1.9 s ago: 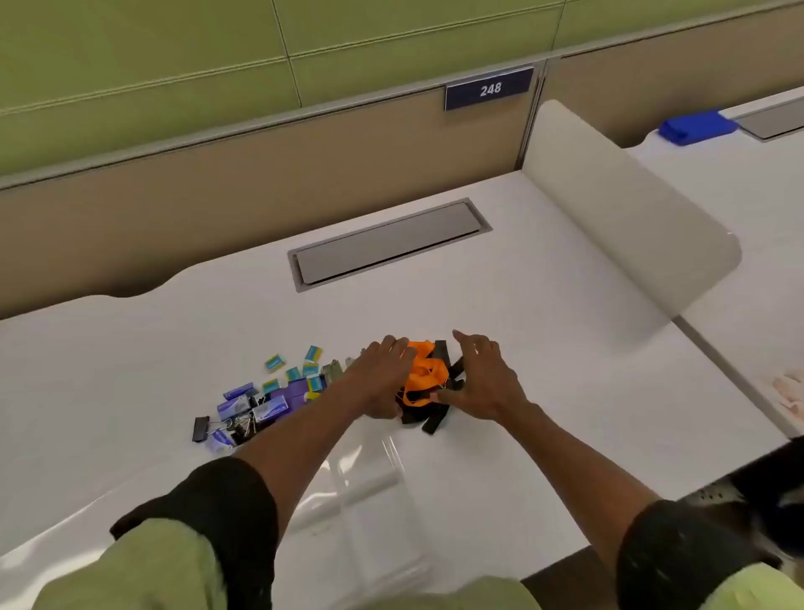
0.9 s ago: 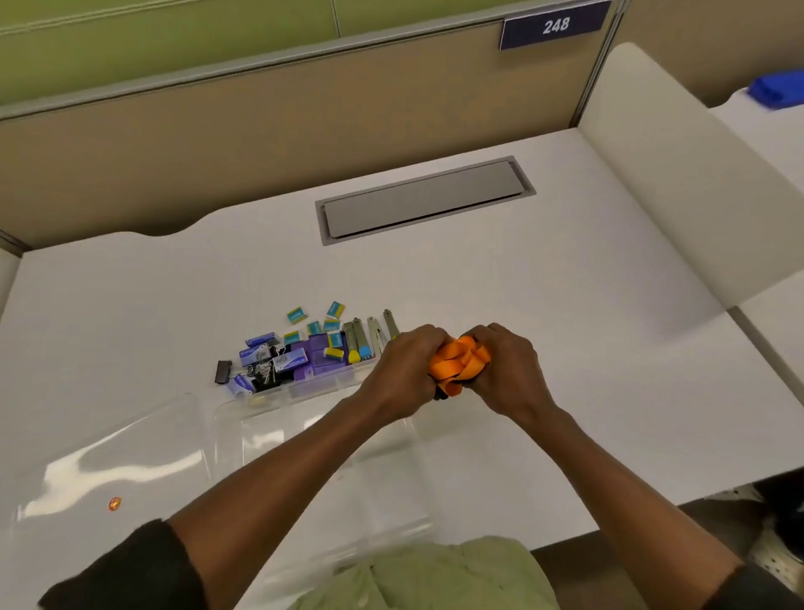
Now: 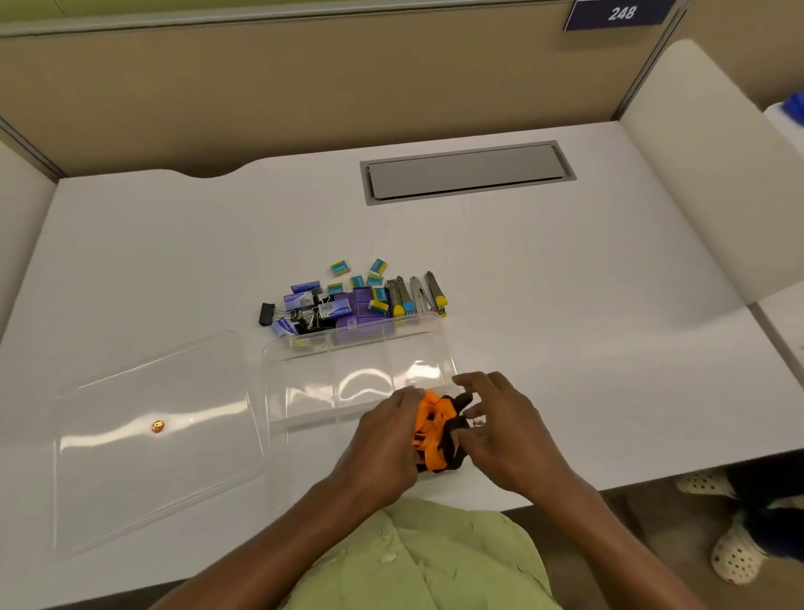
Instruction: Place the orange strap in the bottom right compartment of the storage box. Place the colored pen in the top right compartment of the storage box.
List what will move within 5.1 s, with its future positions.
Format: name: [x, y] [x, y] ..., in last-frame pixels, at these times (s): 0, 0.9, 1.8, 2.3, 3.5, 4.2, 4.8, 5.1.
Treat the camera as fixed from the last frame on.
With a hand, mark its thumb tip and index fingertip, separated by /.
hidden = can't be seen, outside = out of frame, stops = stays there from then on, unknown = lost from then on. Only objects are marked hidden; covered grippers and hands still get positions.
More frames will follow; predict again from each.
yellow-tipped metal stapler: [436, 291] [436, 291] [436, 291] [435, 289] [394, 348] [391, 351] stops
blue-tipped metal stapler: [406, 296] [406, 296] [406, 296] hidden [373, 280] [397, 356] [398, 343] [401, 354]
left hand: [419, 447]/[432, 398] [420, 449]/[411, 426] [429, 416]/[420, 411] [409, 288]/[396, 289] [373, 280]/[371, 291] [378, 355]/[381, 370] [329, 377]/[328, 386] [330, 378]/[328, 385]
right hand: [455, 432]/[451, 379] [462, 422]/[455, 408] [451, 425]/[447, 424] [429, 289]/[452, 281] [396, 352]/[409, 362] [404, 356]/[409, 349] [397, 367]/[401, 349] [413, 335]/[411, 335]

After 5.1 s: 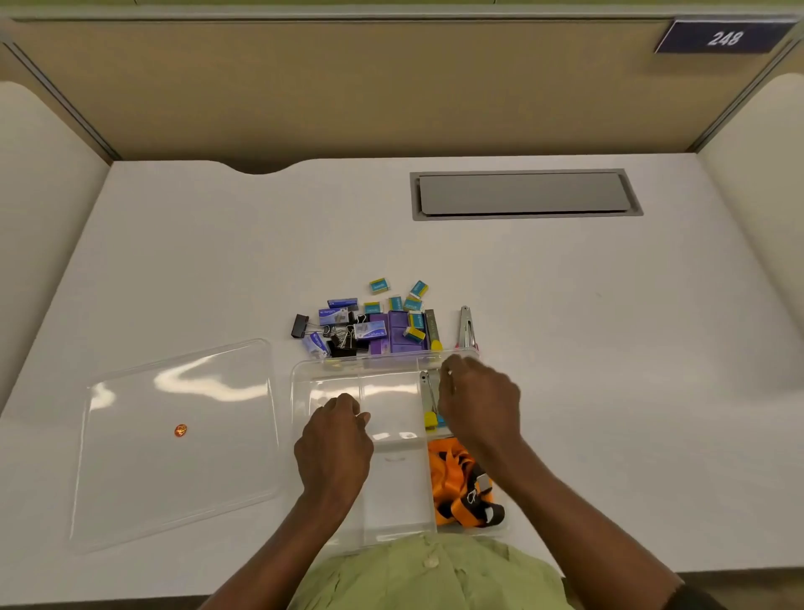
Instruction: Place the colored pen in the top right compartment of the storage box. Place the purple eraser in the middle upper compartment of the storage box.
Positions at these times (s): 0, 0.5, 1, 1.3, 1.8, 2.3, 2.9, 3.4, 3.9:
pink-tipped metal stapler: [466, 328] [462, 324] [458, 369] [453, 379] [444, 395] stops
yellow-tipped metal stapler: [432, 330] [432, 330] [432, 330] [432, 330] [432, 330] [447, 315] [457, 377] [448, 398] [448, 398]
left hand: [358, 409]/[355, 416] [358, 412]/[356, 417] [357, 415]/[356, 416] [353, 423]/[357, 417] [355, 420]/[356, 419] [355, 420]/[356, 417] [351, 428]/[358, 419] [354, 422]/[357, 417] [354, 420]/[356, 415]
right hand: [452, 376]/[449, 375] [451, 327]/[476, 317] [452, 370]/[460, 365] [452, 393]/[451, 384] [437, 325]/[448, 315] [447, 321]/[460, 307] [455, 405]/[461, 385] [415, 330]/[418, 336] [387, 341]/[411, 312]

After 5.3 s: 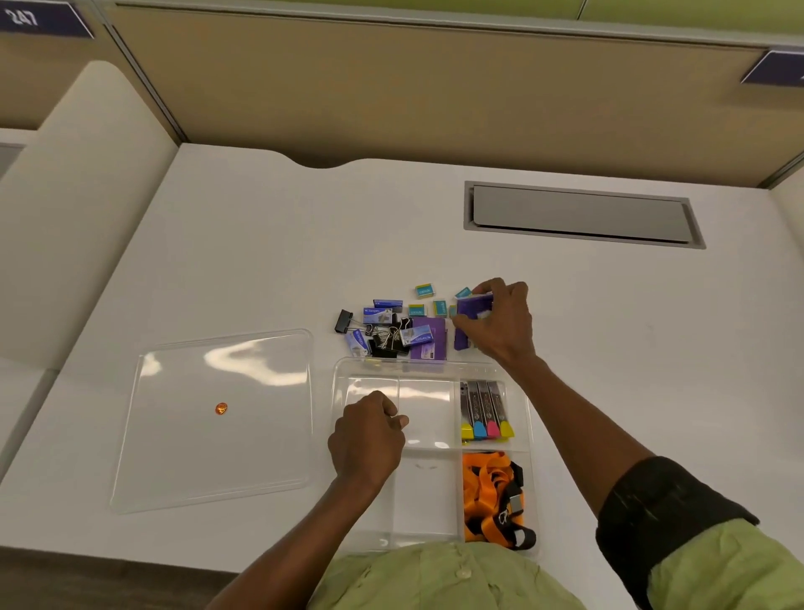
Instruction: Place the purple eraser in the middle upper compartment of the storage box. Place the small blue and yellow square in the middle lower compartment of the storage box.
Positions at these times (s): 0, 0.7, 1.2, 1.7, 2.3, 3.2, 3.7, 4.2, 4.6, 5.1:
purple and white pack: [471, 316] [472, 335] [425, 397] [443, 409] stops
purple and white pack: [428, 338] [428, 338] [428, 338] [428, 338] [430, 338] [420, 406] stops
small blue and yellow square: [464, 293] [464, 293] [464, 293] [464, 293] [464, 293] [464, 293] [464, 293] [472, 303] [479, 312] [440, 479]
small blue and yellow square: [459, 311] [459, 311] [459, 311] [459, 311] [459, 311] [459, 311] [459, 311] [469, 314] [477, 317] [438, 508]
small blue and yellow square: [497, 327] [497, 327] [497, 327] [497, 327] [497, 327] [497, 327] [524, 333] [539, 336] [547, 338] [544, 347]
small blue and yellow square: [474, 341] [474, 341] [474, 341] [474, 341] [474, 341] [474, 341] [487, 339] [515, 332] [531, 338] [534, 347]
left hand: [394, 417]/[393, 417] [397, 414]/[393, 414] [394, 422]/[394, 410] [392, 422]/[392, 414] [399, 420]/[392, 415] [402, 407]/[386, 401] [460, 318]/[469, 281] [463, 317]/[473, 303] [484, 321]/[489, 305] [443, 518]/[459, 490]
right hand: [452, 321]/[480, 293] [473, 339]/[481, 322] [430, 447]/[431, 415] [431, 342]/[443, 319] [432, 337]/[446, 312] [461, 383]/[467, 371] [464, 357]/[479, 324] [497, 345]/[509, 323] [518, 348]/[529, 328] [524, 358]/[537, 338]

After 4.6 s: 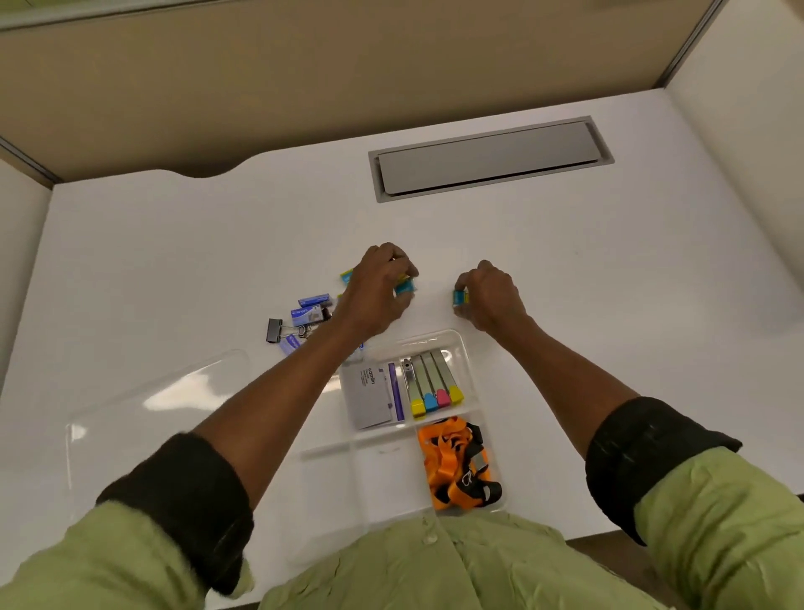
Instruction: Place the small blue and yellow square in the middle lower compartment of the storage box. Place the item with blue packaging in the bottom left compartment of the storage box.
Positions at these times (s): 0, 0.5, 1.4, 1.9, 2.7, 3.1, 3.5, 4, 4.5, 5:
small blue and yellow square: [347, 275] [347, 275] [347, 275] [347, 275] hidden hidden [412, 415] hidden hidden hidden
small blue and yellow square: [404, 284] [399, 459] [397, 494] stops
small blue and yellow square: [346, 299] [346, 299] [346, 299] [346, 299] [351, 294] [339, 311] [361, 453] [374, 458] hidden hidden
small blue and yellow square: [364, 288] [364, 288] [364, 288] [364, 288] [368, 280] [418, 282] [399, 423] hidden hidden hidden
small blue and yellow square: [402, 291] [403, 487] [397, 510] stops
small blue and yellow square: [465, 296] [473, 298] [432, 397] [405, 462] stops
small blue and yellow square: [457, 298] [467, 303] [382, 466] [374, 469] [374, 469] [374, 469] [374, 469] hidden hidden hidden
left hand: [409, 293]/[410, 275] [404, 499]/[415, 467] [356, 476]/[350, 486] [347, 400]/[332, 412] [355, 297]/[342, 287] [346, 313]/[333, 309] [374, 452]/[355, 448] [389, 481]/[375, 466] [278, 445]/[268, 458] [279, 445]/[271, 464]
right hand: [453, 309]/[460, 287] [461, 317]/[470, 295] [379, 483]/[377, 451] [392, 337]/[391, 327] [371, 293]/[363, 276] [410, 298]/[408, 280] [391, 441]/[384, 415] [380, 474]/[383, 460] [320, 340]/[320, 338] [292, 356]/[305, 338]

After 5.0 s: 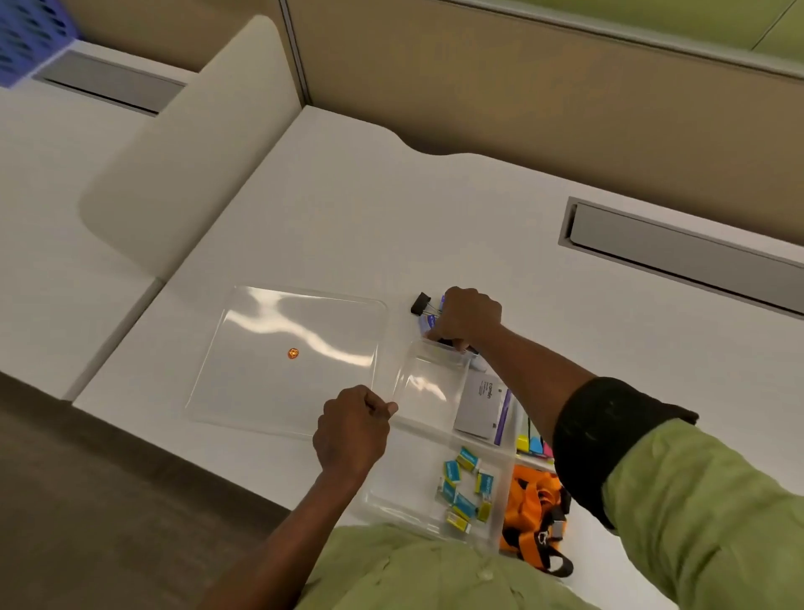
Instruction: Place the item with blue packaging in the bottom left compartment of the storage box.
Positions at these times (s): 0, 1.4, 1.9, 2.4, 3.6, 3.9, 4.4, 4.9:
blue-wrapped eraser: [488, 352] [488, 352] [490, 349] [508, 326] [397, 445] [392, 446] [395, 437] [395, 437]
blue-wrapped eraser: [428, 325] [428, 325] [432, 327] hidden [365, 380] [374, 385] [378, 413] [403, 439]
left hand: [394, 400]/[383, 413] [408, 378]/[378, 380] [440, 334]/[424, 315] [434, 333]/[433, 313] [364, 380]/[360, 367] [369, 383]/[370, 369] [368, 400]/[381, 389] [389, 430]/[396, 431]
right hand: [432, 334]/[449, 325] [506, 383]/[510, 382] [489, 357]/[493, 337] [497, 339]/[517, 325] [410, 446]/[408, 433] [395, 447]/[402, 431] [396, 468]/[401, 447] [406, 464]/[406, 460]

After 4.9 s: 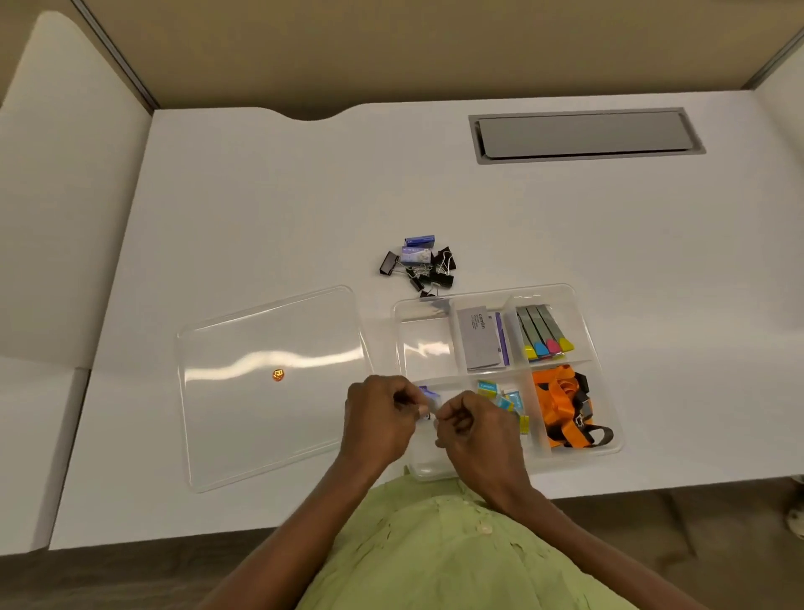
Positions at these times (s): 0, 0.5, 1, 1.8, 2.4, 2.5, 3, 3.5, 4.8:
blue-wrapped eraser: [420, 240] [420, 240] [420, 240] [420, 240] [420, 240] [420, 240] [412, 229] [360, 247] [426, 396]
blue-wrapped eraser: [415, 255] [415, 255] [415, 255] [415, 255] [415, 255] [415, 255] [412, 252] [450, 299] [424, 441]
left hand: [413, 398]/[421, 396] [406, 382]/[386, 372] [404, 379]/[389, 389] [405, 379]/[383, 383] [404, 245]/[392, 234] [415, 241]/[406, 223] [404, 231]/[401, 229] [349, 258]/[351, 249] [411, 400]/[414, 389]
right hand: [442, 419]/[441, 417] [448, 415]/[440, 390] [438, 403]/[445, 378] [436, 418]/[433, 398] [445, 266]/[449, 260] [435, 258]/[439, 246] [419, 259]/[426, 247] [463, 307]/[465, 291] [439, 403]/[451, 382]

